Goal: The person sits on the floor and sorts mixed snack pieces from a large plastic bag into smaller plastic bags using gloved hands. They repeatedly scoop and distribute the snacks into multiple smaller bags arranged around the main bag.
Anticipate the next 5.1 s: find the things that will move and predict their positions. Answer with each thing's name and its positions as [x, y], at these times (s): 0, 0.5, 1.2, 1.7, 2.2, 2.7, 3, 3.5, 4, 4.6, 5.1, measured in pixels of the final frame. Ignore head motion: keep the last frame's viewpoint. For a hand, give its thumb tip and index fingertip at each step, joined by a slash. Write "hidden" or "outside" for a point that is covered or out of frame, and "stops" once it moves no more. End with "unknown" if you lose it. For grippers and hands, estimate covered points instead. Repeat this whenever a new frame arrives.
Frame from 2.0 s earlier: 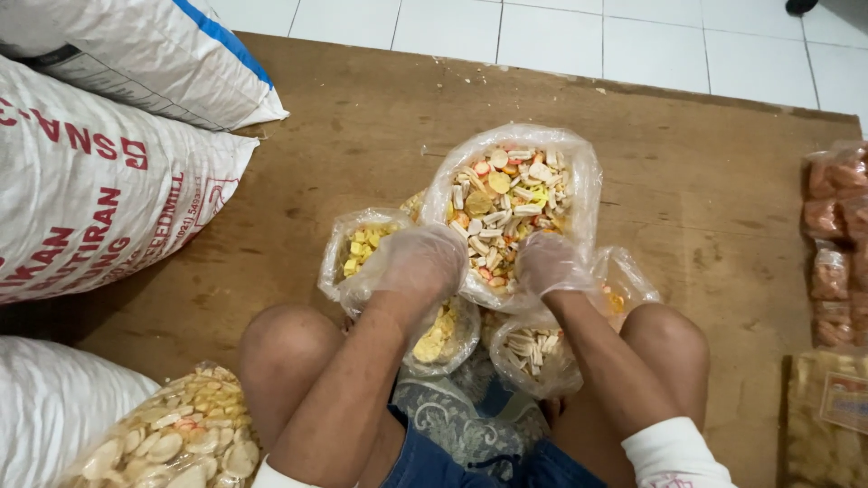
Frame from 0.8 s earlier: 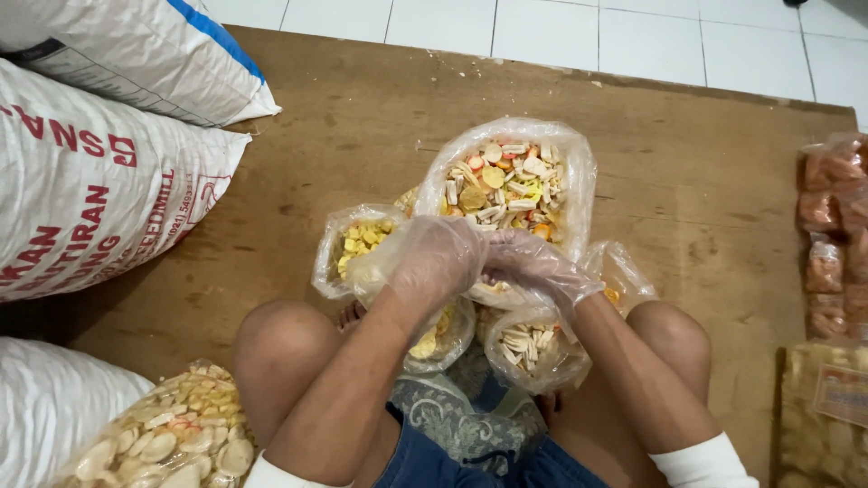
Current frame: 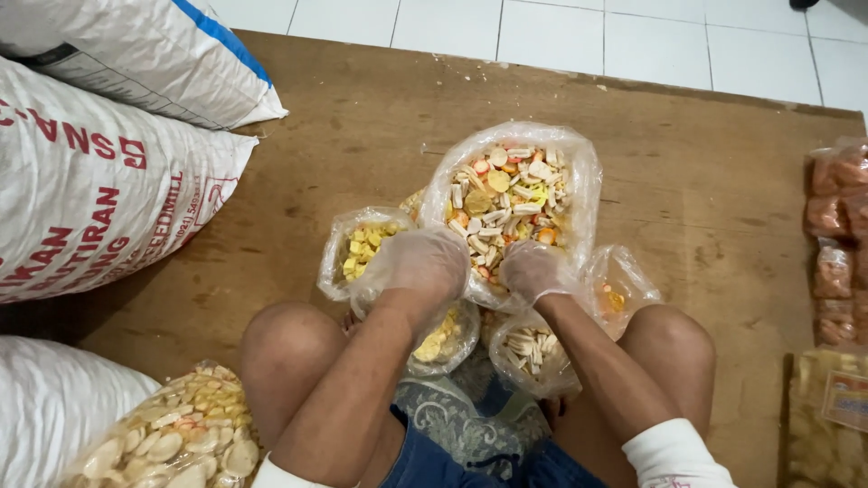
left hand: [437, 259]/[442, 278] [473, 268]/[468, 277] [444, 261]/[446, 274] [432, 258]/[426, 273] [463, 257]/[455, 257] [393, 232]/[390, 245] [421, 251]/[417, 266] [431, 260]/[419, 258] [480, 257]/[470, 259] [445, 255]/[444, 261] [461, 246]/[459, 253]
right hand: [509, 268]/[511, 277] [492, 258]/[486, 265] [526, 241]/[520, 228] [525, 238]/[520, 258] [492, 251]/[480, 236] [535, 205]/[524, 191] [522, 237]/[517, 223] [514, 256]/[512, 253] [481, 266]/[474, 259] [534, 247]/[531, 260] [579, 265]/[585, 251]

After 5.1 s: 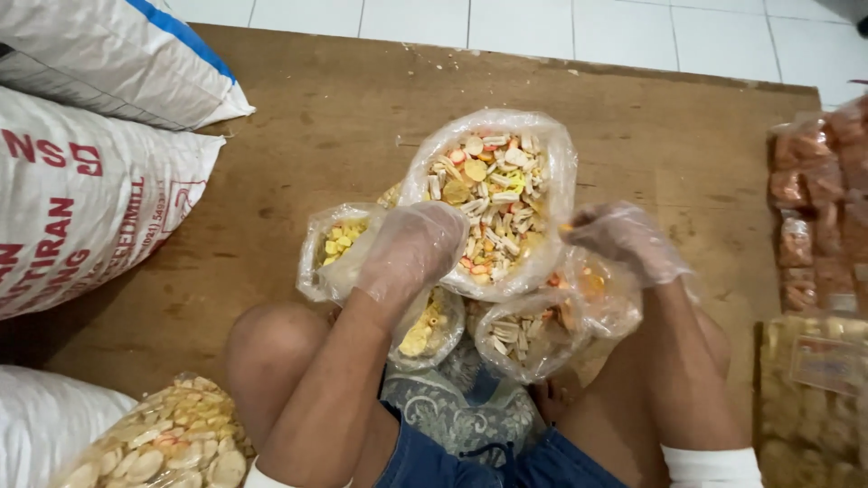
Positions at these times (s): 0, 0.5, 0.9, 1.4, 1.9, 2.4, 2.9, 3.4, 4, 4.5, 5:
left hand: [442, 237]/[440, 243] [504, 235]/[499, 248] [563, 215]/[551, 237] [528, 190]/[513, 206] [464, 215]/[464, 218] [431, 210]/[428, 205] [529, 220]/[509, 255] [542, 234]/[528, 265] [415, 259]/[420, 266] [420, 256]/[426, 271] [464, 247]/[464, 263]
right hand: [560, 249]/[565, 235] [586, 258]/[570, 231] [578, 242]/[565, 231] [580, 261]/[576, 247] [489, 254]/[485, 245] [498, 251]/[492, 248] [516, 237]/[506, 204] [539, 250]/[531, 246] [549, 199]/[540, 179] [499, 264]/[492, 255] [472, 258]/[464, 256]

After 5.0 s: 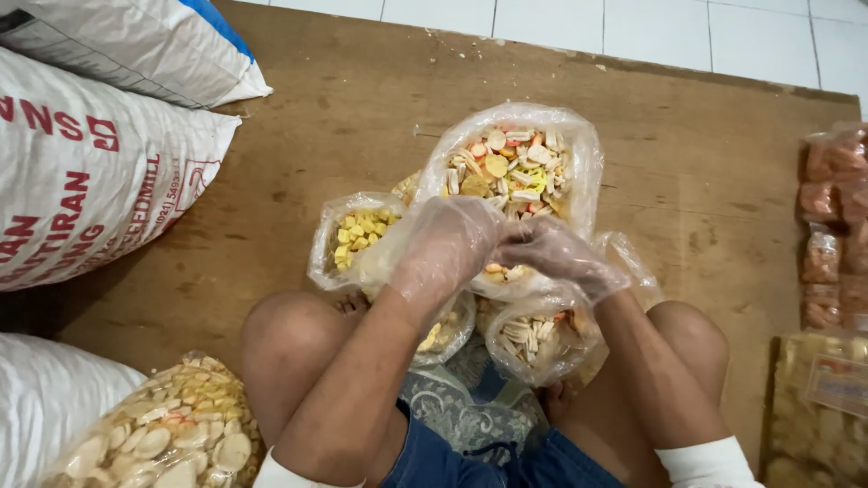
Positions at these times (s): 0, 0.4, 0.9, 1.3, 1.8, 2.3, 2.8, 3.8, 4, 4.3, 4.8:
left hand: [481, 247]/[480, 263] [463, 228]/[451, 252] [461, 219]/[459, 247] [488, 238]/[486, 251] [446, 227]/[445, 240] [514, 252]/[507, 253] [594, 292]/[572, 292] [508, 187]/[497, 198] [482, 202]/[478, 208] [508, 273]/[503, 279] [538, 327]/[524, 345]
right hand: [490, 259]/[480, 256] [561, 246]/[564, 243] [647, 267]/[644, 259] [537, 247]/[526, 241] [524, 222]/[529, 226] [523, 271]/[533, 240] [705, 217]/[730, 202] [509, 251]/[508, 245] [500, 247]/[507, 242] [560, 284]/[548, 280] [572, 238]/[541, 239]

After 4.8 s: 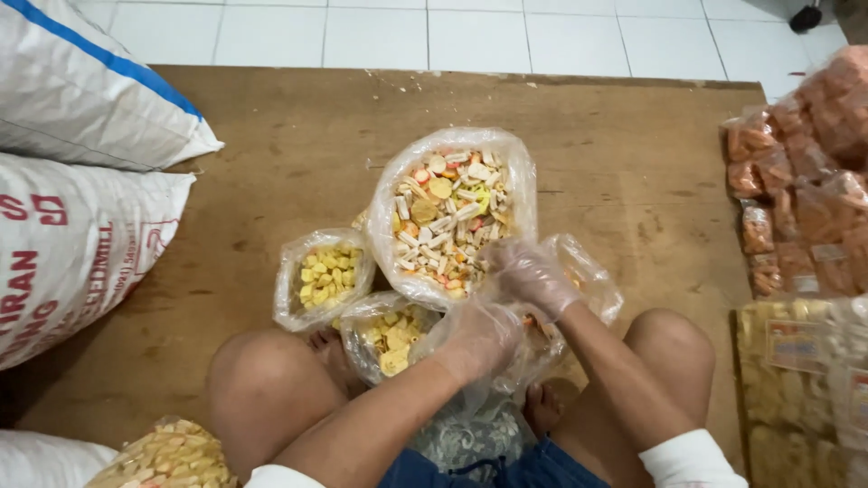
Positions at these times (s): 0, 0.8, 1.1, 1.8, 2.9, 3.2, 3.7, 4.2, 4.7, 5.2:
round yellow cracker: hidden hidden hidden hidden hidden hidden [485, 241] [497, 241] [432, 318] [392, 371]
left hand: [492, 336]/[480, 356] [439, 333]/[464, 320] [463, 348]/[477, 335] [431, 334]/[436, 334] [476, 309]/[472, 312] [460, 319]/[458, 319] [453, 315]/[454, 307] [485, 272]/[475, 275] [429, 314]/[412, 315] [394, 284]/[378, 287]
right hand: [514, 248]/[489, 253] [472, 283]/[470, 295] [512, 265]/[505, 257] [438, 265]/[441, 253] [483, 274]/[485, 267] [486, 257]/[491, 260] [484, 263]/[486, 260] [494, 241]/[492, 227] [467, 264]/[462, 249] [467, 297]/[471, 290]

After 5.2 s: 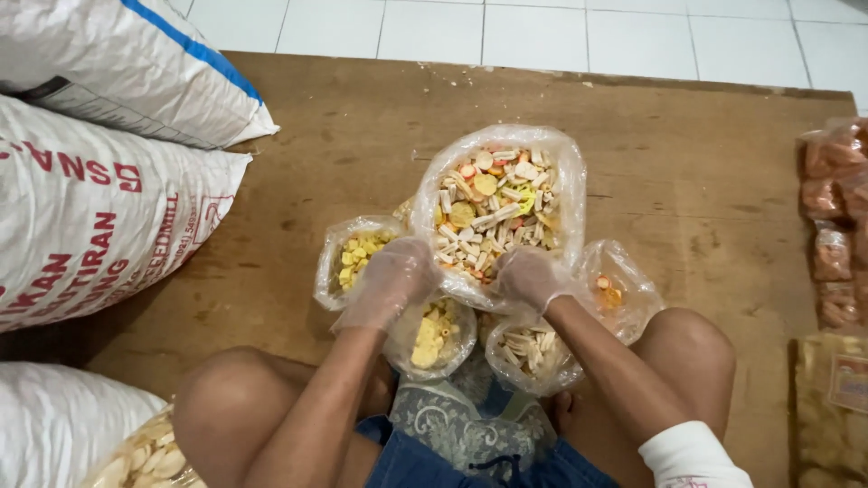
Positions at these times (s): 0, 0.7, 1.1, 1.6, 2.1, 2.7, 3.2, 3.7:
left hand: [434, 269]/[417, 270] [461, 262]/[457, 269] [476, 271]/[473, 274] [461, 286]/[459, 286] [491, 250]/[489, 261] [512, 264]/[513, 274] [522, 269]/[524, 268] [580, 245]/[586, 240]
right hand: [504, 290]/[508, 283] [588, 278]/[599, 267] [542, 246]/[538, 253] [523, 252]/[526, 262] [596, 261]/[590, 255] [620, 259]/[622, 256] [605, 254]/[606, 256] [587, 238]/[584, 227]

